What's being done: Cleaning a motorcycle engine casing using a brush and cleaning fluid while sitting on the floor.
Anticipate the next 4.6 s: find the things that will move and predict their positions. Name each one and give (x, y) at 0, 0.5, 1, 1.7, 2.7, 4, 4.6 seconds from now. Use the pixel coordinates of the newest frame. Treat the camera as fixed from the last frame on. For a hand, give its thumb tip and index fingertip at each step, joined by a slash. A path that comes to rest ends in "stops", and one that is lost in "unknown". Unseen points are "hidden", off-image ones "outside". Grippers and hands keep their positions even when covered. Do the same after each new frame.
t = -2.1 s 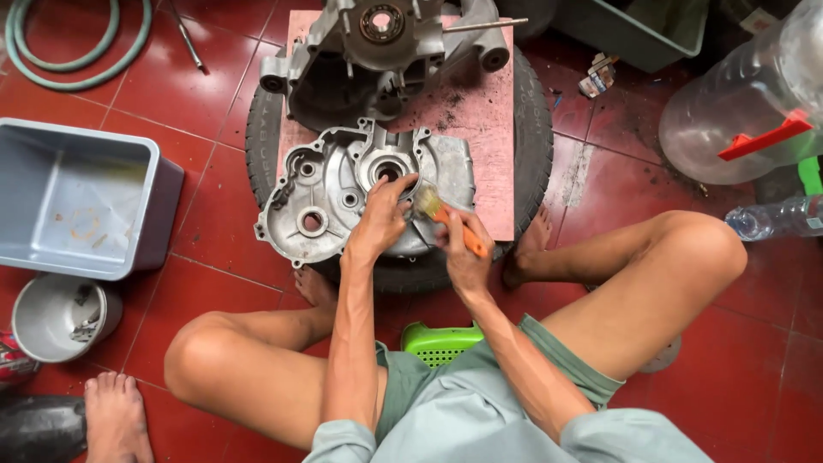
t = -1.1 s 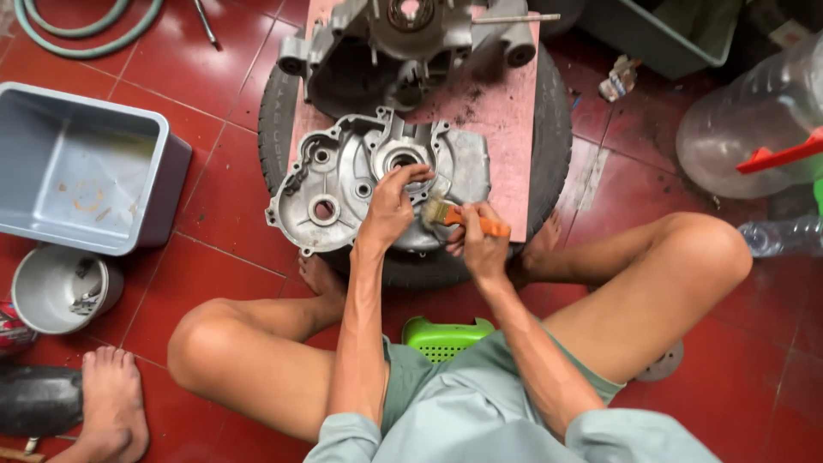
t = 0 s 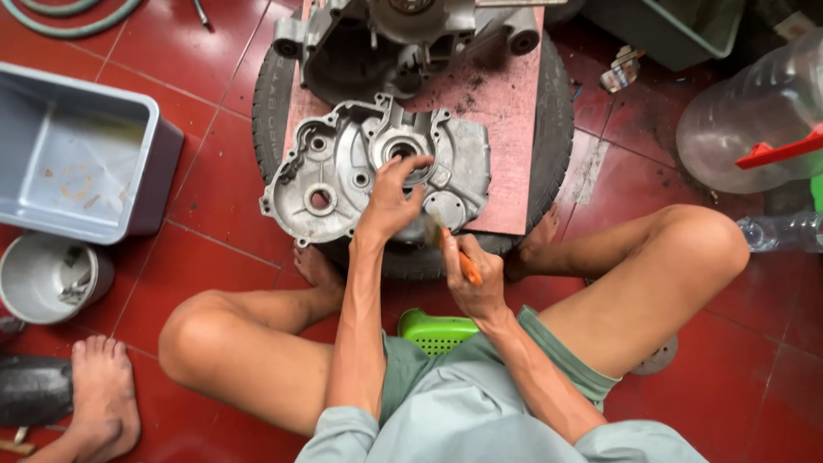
orange-handled paintbrush: (451, 248) (483, 242) (495, 237) (482, 226) (465, 217) (456, 217) (432, 264)
left hand: (418, 190)/(431, 161) (427, 190)/(434, 162) (435, 199)/(429, 157) (420, 199)/(429, 156) (404, 197)/(427, 159) stops
right hand: (452, 238)/(448, 247) (480, 231)/(474, 249) (493, 223)/(490, 243) (479, 212)/(476, 233) (470, 205)/(459, 216) (456, 203)/(448, 218) (428, 255)/(423, 257)

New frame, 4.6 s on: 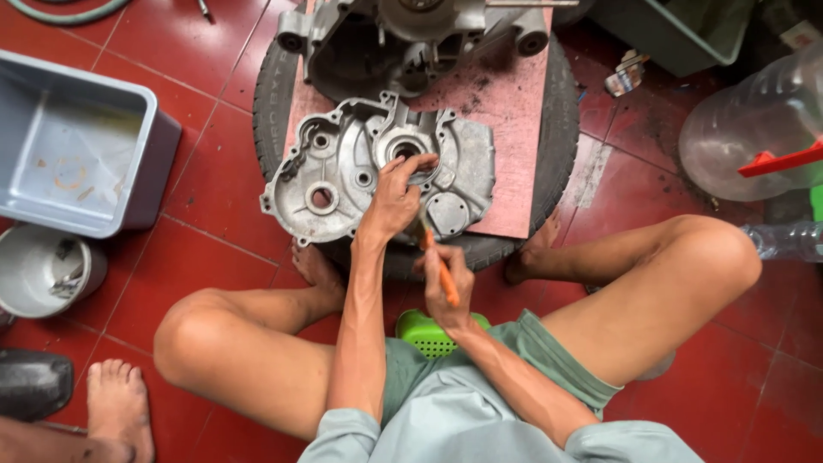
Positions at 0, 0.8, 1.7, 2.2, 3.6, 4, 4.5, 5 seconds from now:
orange-handled paintbrush: (437, 261) (445, 285) (522, 229) (529, 171) (521, 182) (529, 164) (526, 149) (536, 156)
flat aluminium crankcase half: (379, 171) (383, 170) (380, 153) (381, 126) (380, 165) stops
left hand: (408, 191)/(435, 157) (427, 194)/(440, 160) (472, 207)/(465, 170) (474, 187)/(473, 156) (484, 206)/(466, 170) stops
right hand: (433, 252)/(428, 254) (436, 289)/(434, 283) (515, 220)/(508, 223) (520, 161)/(509, 176) (509, 170)/(500, 181) (521, 148)/(514, 155) (523, 145)/(509, 153) (532, 145)/(516, 151)

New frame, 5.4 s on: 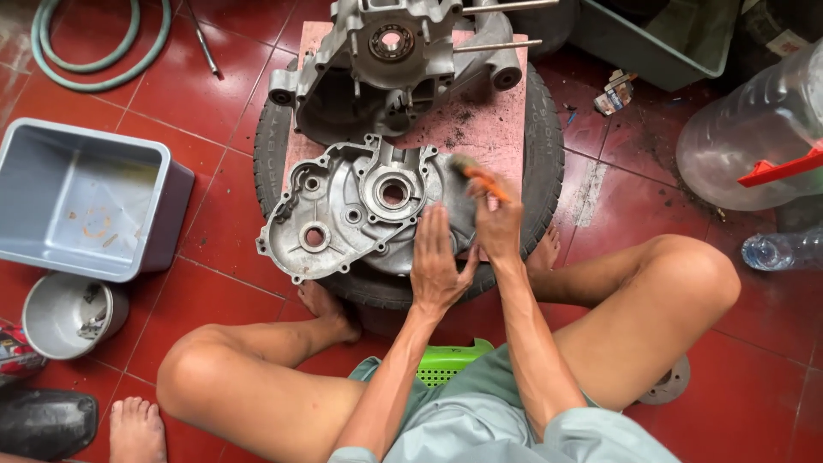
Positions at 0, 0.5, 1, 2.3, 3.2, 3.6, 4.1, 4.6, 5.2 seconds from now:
orange-handled paintbrush: (480, 179) (477, 195) (468, 235) (468, 151) (511, 149) (543, 164) (534, 202) (522, 219) (504, 221)
flat aluminium crankcase half: (370, 208) (367, 206) (371, 205) (374, 210) (402, 210) (427, 163) (439, 181) (430, 187) (423, 192)
left hand: (476, 243)/(447, 208) (449, 240)/(428, 212) (404, 225)/(404, 209) (332, 152)/(294, 152) (368, 174)/(339, 160) (381, 165)/(359, 170) (386, 207)/(359, 177) (390, 224)/(364, 194) (402, 262)/(389, 224)
right hand: (469, 184)/(464, 173) (475, 186)/(463, 205) (463, 225)/(461, 239) (447, 164)/(459, 147) (477, 176)/(505, 182) (483, 174)/(534, 164) (484, 178)/(520, 179) (488, 199)/(514, 198) (475, 220)/(501, 208)

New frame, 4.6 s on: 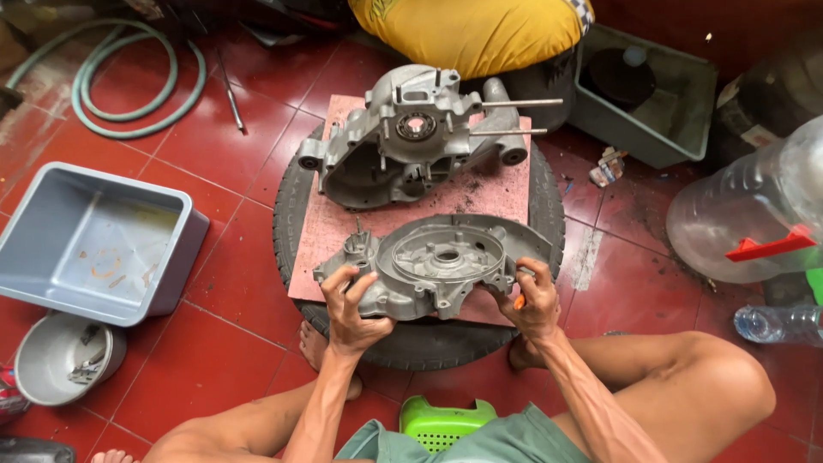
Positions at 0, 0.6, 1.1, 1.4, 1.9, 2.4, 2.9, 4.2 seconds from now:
orange-handled paintbrush: (521, 300) (502, 297) (493, 308) (512, 268) (424, 246) (419, 254) (432, 238) (420, 265)
flat aluminium crankcase half: (435, 266) (425, 266) (421, 265) stops
left hand: (395, 300)/(373, 274) (403, 334)/(393, 298) (407, 336)/(384, 300) (402, 336)/(386, 300) (406, 306)/(387, 294) (394, 294)/(381, 300) (396, 293)/(384, 293) (387, 303)/(380, 303)
right hand: (488, 278)/(514, 280) (474, 294)/(499, 284) (476, 313)/(490, 296) (500, 271)/(508, 278) (419, 239)/(416, 252) (413, 250)/(410, 261) (428, 221)/(419, 241) (406, 261)/(412, 280)

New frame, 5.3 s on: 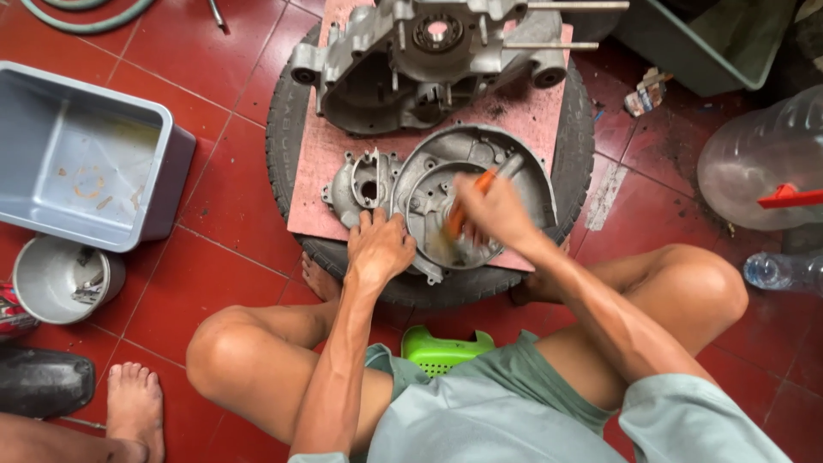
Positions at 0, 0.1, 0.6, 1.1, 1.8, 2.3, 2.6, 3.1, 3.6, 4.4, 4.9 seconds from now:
orange-handled paintbrush: (465, 210) (469, 185) (449, 238) (460, 227) (454, 225) (450, 231) (450, 232) (447, 210) (444, 211) (449, 213) (458, 179)
right hand: (462, 183)/(459, 213) (472, 160)/(456, 182) (431, 235)/(456, 258) (438, 225)/(471, 247) (429, 211)/(451, 240) (433, 227)/(443, 249) (432, 226)/(436, 252) (434, 209)/(437, 220) (437, 202)/(434, 221) (439, 199)/(436, 217) (452, 165)/(450, 183)

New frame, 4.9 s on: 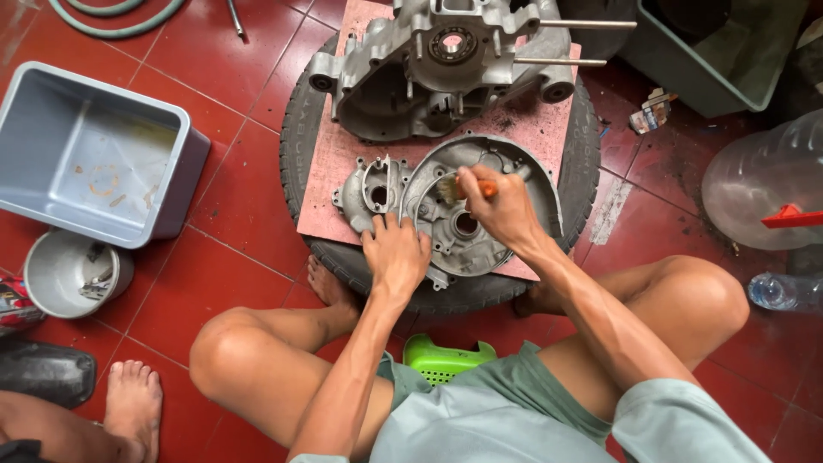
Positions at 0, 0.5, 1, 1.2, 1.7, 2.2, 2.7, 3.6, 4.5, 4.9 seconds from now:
orange-handled paintbrush: (467, 189) (474, 191) (482, 187) (503, 170) (485, 192) (494, 184) (504, 195) (504, 194) (512, 220) (508, 267)
left hand: (421, 236)/(407, 232) (417, 225)/(406, 230) (419, 222)/(408, 230) (418, 224)/(407, 231) (417, 222)/(406, 230) (418, 223)/(407, 231) (418, 222)/(406, 230) (462, 229)/(456, 203) stops
right hand: (461, 175)/(459, 192) (470, 168)/(462, 194) (471, 171)/(466, 193) (503, 150)/(495, 168) (469, 186)/(475, 198) (479, 177)/(488, 199) (480, 193)/(483, 206) (490, 195)/(503, 208) (502, 226)/(507, 247) (511, 250)/(506, 281)

